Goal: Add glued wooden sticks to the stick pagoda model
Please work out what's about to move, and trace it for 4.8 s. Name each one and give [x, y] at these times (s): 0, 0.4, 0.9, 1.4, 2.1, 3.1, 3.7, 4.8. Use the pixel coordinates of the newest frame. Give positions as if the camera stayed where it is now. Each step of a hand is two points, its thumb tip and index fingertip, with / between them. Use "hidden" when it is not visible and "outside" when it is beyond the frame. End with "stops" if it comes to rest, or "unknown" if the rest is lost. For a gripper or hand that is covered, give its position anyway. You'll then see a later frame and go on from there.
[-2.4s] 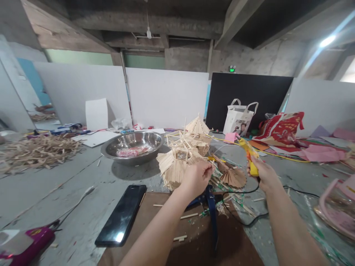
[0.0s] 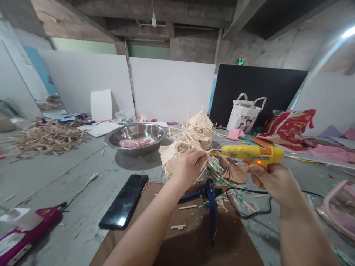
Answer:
yellow hot glue gun: [254, 154] [253, 155] [250, 159] [246, 160] [247, 160] [253, 146] hidden [234, 184]
thin wooden stick: [206, 153] [205, 154] [197, 151] [198, 151] [199, 151] [195, 148] [186, 148] [186, 142]
left hand: [206, 157]/[207, 158] [206, 155]/[207, 158] [194, 144]/[195, 146] [195, 145]/[196, 146] [195, 146]/[197, 145] [191, 143]/[191, 143] [183, 143]/[183, 147] [181, 138]/[180, 142]
right hand: [249, 166]/[257, 181] [247, 166]/[252, 177] [244, 173]/[245, 178] [240, 173]/[240, 173] [241, 173]/[241, 175] [248, 152]/[247, 160] unknown

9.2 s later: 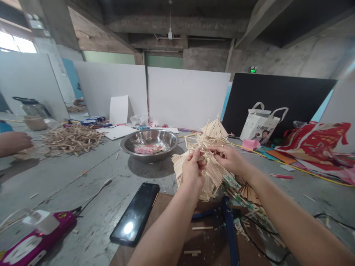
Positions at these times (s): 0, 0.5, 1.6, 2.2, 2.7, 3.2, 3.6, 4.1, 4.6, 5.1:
left hand: [200, 149]/[199, 152] [200, 149]/[199, 152] [200, 149]/[199, 151] [200, 149]/[199, 152] [200, 149]/[199, 152] [201, 149]/[200, 152] [201, 153]/[200, 155] [212, 176]/[210, 178] [204, 194]/[203, 190] [201, 161]/[207, 163]
right hand: [216, 156]/[205, 150] [216, 156]/[206, 150] [216, 155]/[205, 150] [216, 156]/[205, 149] [216, 155]/[205, 149] [217, 156]/[206, 149] [227, 158]/[220, 150] [231, 171]/[228, 166] [234, 167]/[234, 161] [234, 163]/[230, 160]

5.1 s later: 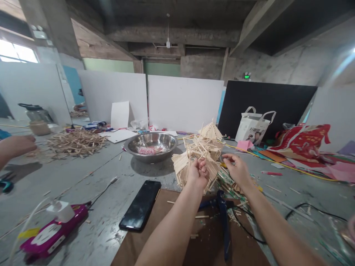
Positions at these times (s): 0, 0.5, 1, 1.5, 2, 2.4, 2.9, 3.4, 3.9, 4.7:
left hand: [198, 159]/[203, 160] [194, 152]/[196, 153] [195, 147]/[198, 149] stops
right hand: [226, 159]/[222, 157] [223, 158]/[220, 157] [218, 154]/[214, 152] [214, 155]/[209, 152] [212, 155]/[207, 151] stops

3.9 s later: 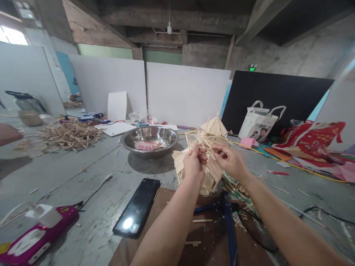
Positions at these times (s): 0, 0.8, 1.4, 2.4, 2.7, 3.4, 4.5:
yellow hot glue gun: [262, 190] [262, 190] [262, 190] [262, 190] [266, 186] [273, 179] [210, 131]
right hand: [215, 154]/[211, 149] [217, 154]/[211, 149] [217, 155]/[210, 149] [253, 176]/[252, 178] unknown

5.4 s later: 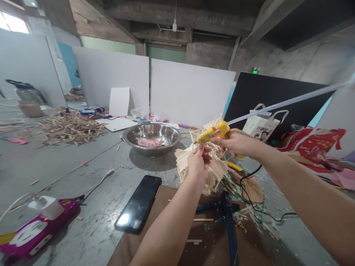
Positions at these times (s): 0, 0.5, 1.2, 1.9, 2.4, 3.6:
yellow hot glue gun: [215, 133] [216, 132] [216, 133] [237, 130] [246, 141] [248, 139]
right hand: [210, 140]/[221, 149] [211, 140]/[220, 148] [212, 140]/[222, 150] [232, 136]/[242, 149] [241, 149]/[253, 161] [242, 146]/[249, 157]

